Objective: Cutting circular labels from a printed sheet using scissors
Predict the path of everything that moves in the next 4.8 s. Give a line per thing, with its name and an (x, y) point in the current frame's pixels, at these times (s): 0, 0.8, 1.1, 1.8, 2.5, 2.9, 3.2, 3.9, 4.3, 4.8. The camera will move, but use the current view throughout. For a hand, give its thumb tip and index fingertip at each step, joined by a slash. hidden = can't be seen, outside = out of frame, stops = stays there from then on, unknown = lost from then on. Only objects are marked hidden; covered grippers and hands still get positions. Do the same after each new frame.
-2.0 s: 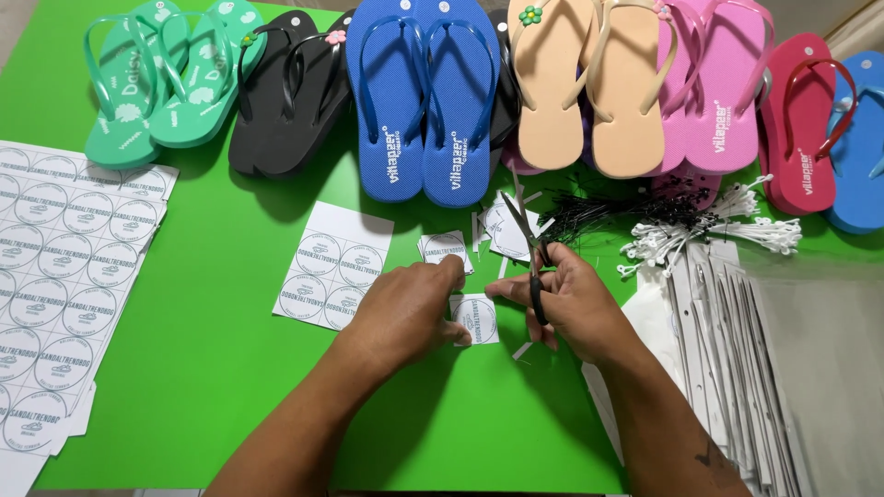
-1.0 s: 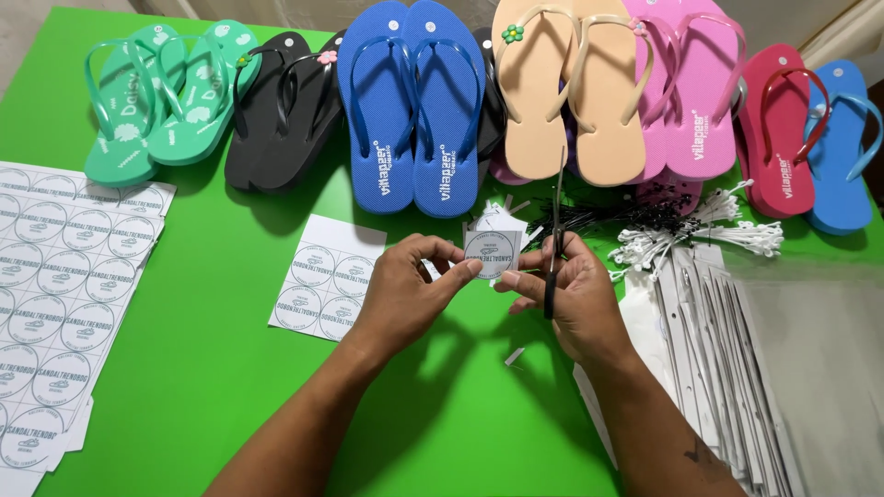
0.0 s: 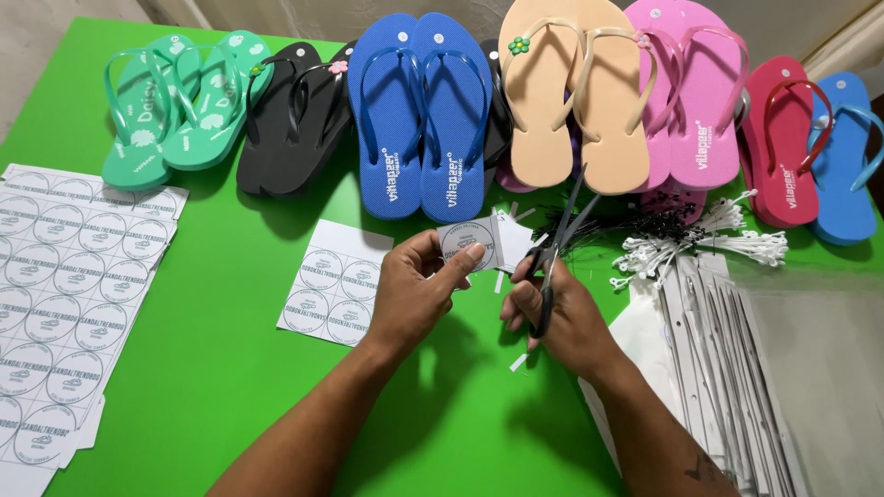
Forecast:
black-handled scissors: (555, 251) (497, 304) (497, 302) (497, 303) stops
small square printed label: (470, 246) (454, 232) (454, 233) (453, 233) (450, 231) (448, 231) (447, 231) (437, 241) (442, 245) (445, 248)
left hand: (480, 246)/(470, 255) (463, 238)/(458, 242) (464, 239)/(460, 240) (464, 238)/(460, 241) (458, 235)/(451, 242) (459, 235)/(453, 238) (457, 235)/(455, 236) (446, 226)/(446, 232) (452, 230)/(448, 241) (457, 235)/(453, 245)
right hand: (515, 279)/(513, 281) (487, 337)/(493, 362) (487, 335)/(491, 363) (484, 335)/(495, 363) (480, 335)/(497, 365) (478, 335)/(499, 364) (476, 336)/(500, 362) (469, 345)/(501, 368) stops

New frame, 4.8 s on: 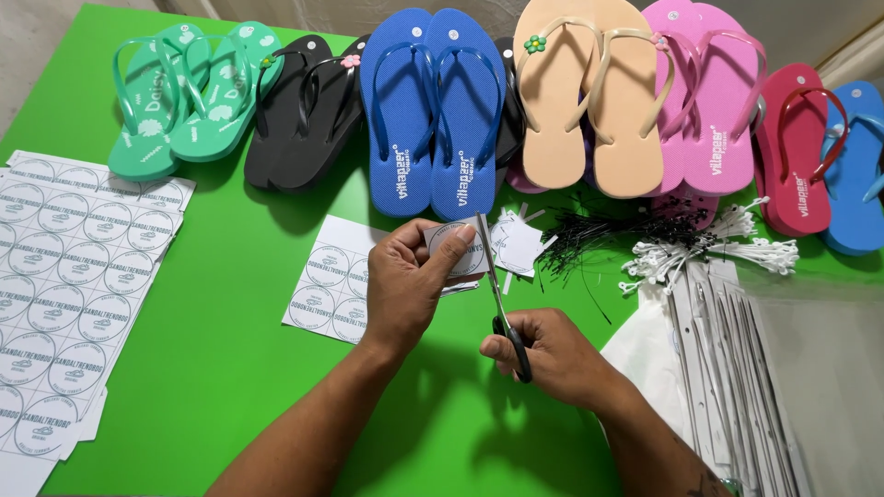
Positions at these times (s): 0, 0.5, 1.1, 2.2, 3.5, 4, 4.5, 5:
black-handled scissors: (499, 304) (515, 285) (592, 256) (607, 264) (502, 305) stops
small square printed label: (456, 248) (455, 246) (452, 264) (492, 278) (461, 225) stops
left hand: (469, 235)/(464, 245) (474, 226)/(468, 237) (459, 268)/(449, 263) (501, 296)/(499, 287) (469, 235)/(467, 242) (470, 234)/(466, 244) (470, 235)/(464, 246) (469, 235)/(459, 250)
right hand: (480, 344)/(507, 367) (487, 309)/(503, 351) (560, 253)/(528, 271) (524, 276)/(560, 258) (489, 337)/(494, 361) stops

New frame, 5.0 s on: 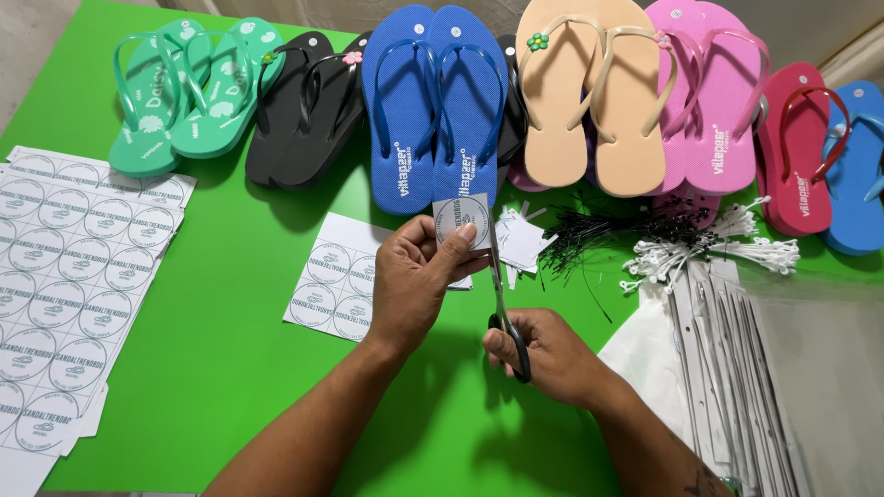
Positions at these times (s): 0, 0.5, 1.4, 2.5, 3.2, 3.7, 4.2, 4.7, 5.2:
black-handled scissors: (500, 301) (500, 301) (494, 305) (494, 304) (497, 302) (498, 302) (499, 301) (626, 275) (618, 269)
small square printed label: (461, 224) (460, 223) (448, 231) (449, 234) (456, 238) (459, 239) (458, 239) (499, 280) (509, 256)
left hand: (470, 233)/(460, 248) (468, 232)/(462, 244) (459, 225)/(465, 224) (461, 227)/(466, 230) (468, 231)/(472, 235) (471, 234)/(473, 245) (471, 234)/(474, 241) (522, 287)/(509, 284) (502, 263)/(480, 233)
right hand: (483, 334)/(495, 362) (482, 336)/(496, 363) (475, 343)/(501, 365) (477, 343)/(503, 367) (480, 340)/(498, 365) (482, 336)/(499, 364) (478, 336)/(501, 365) (531, 273)/(563, 253) (524, 274)/(563, 256)

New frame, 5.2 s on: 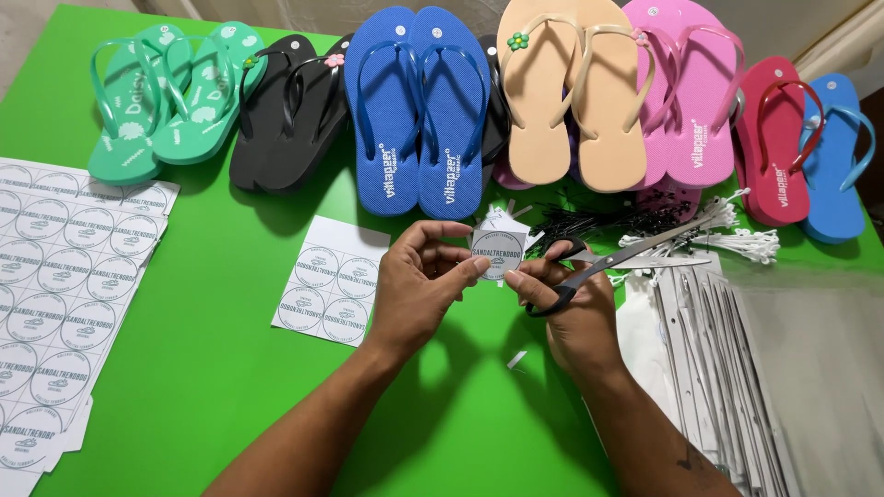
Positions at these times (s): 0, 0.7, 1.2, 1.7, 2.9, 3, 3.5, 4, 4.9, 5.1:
black-handled scissors: (602, 264) (602, 261) (597, 264) (576, 262) (562, 267) (561, 266) (561, 266) (573, 260) (606, 261) (610, 261)
small square printed label: (496, 254) (494, 254) (497, 259) (459, 263) (434, 274) stops
sheet of four circular labels: (330, 280) (330, 280) (330, 280) (330, 280) (330, 280) (330, 280) (331, 274) (397, 283) (483, 238) (489, 237)
left hand: (487, 261)/(466, 233) (480, 245)/(469, 255) (481, 251)/(472, 261) (440, 260)/(433, 264) (363, 239)/(339, 232) (359, 250)/(311, 219) (349, 283)/(290, 236) (413, 275)/(398, 261) (473, 238)/(469, 244) (484, 245)/(477, 249)
right hand: (511, 271)/(549, 252) (519, 265)/(549, 253) (515, 267)/(549, 252) (504, 270)/(538, 256) (495, 279)/(527, 262) (494, 280)/(526, 262) (494, 281)/(525, 263) (507, 269)/(529, 260) (521, 264)/(556, 246) (526, 260)/(562, 243)

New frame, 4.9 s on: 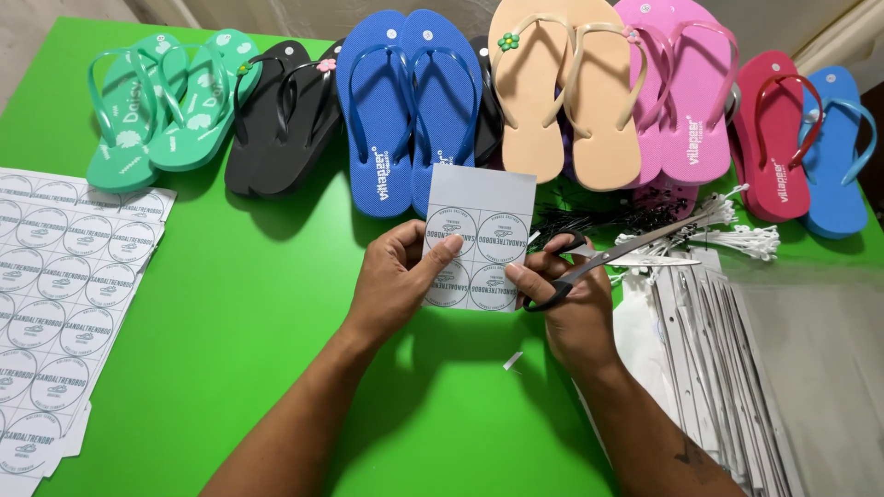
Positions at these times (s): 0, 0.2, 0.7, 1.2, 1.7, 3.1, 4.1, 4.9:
black-handled scissors: (599, 260) (604, 260) (567, 248) (480, 317) (478, 316) (477, 311) stops
sheet of four circular labels: (475, 239) (480, 237) (432, 194) (381, 165) (416, 196) stops
left hand: (464, 239)/(461, 246) (475, 245)/(470, 250) (427, 205)/(420, 219) (378, 196)/(380, 200) (414, 212)/(414, 217) stops
right hand: (514, 265)/(549, 246) (519, 260)/(555, 242) (549, 273)/(505, 267) (469, 363)/(481, 371) (464, 355)/(494, 370) (466, 349)/(486, 374) stops

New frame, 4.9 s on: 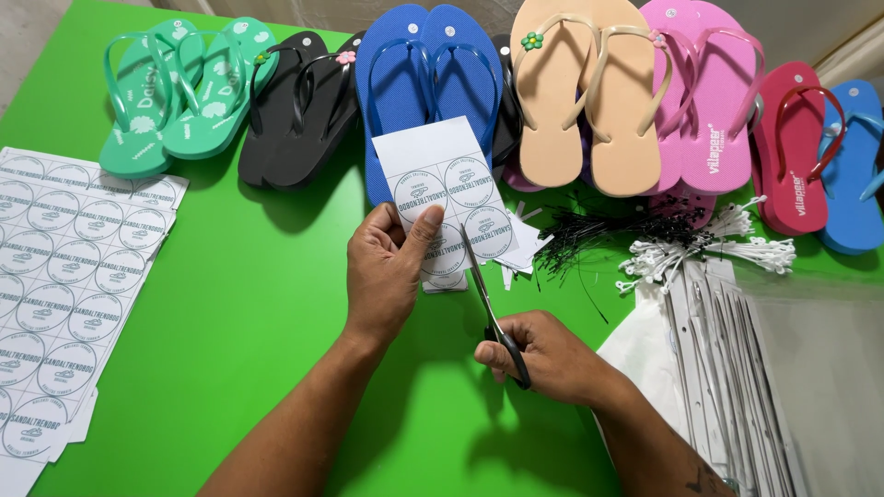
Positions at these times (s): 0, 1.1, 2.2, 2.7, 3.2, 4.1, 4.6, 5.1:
sheet of four circular labels: (443, 199) (432, 197) (437, 201) (431, 206) (446, 212) (444, 211) (448, 214) (450, 215)
left hand: (437, 213)/(433, 222) (423, 205)/(426, 196) (428, 209)/(430, 198) (416, 202)/(422, 195) (431, 211)/(433, 202) (428, 210)/(432, 200) (432, 212)/(434, 200) (436, 212)/(437, 200)
right hand: (472, 349)/(500, 375) (467, 356)/(504, 373) (471, 353)/(506, 372) (469, 356)/(512, 365) stops

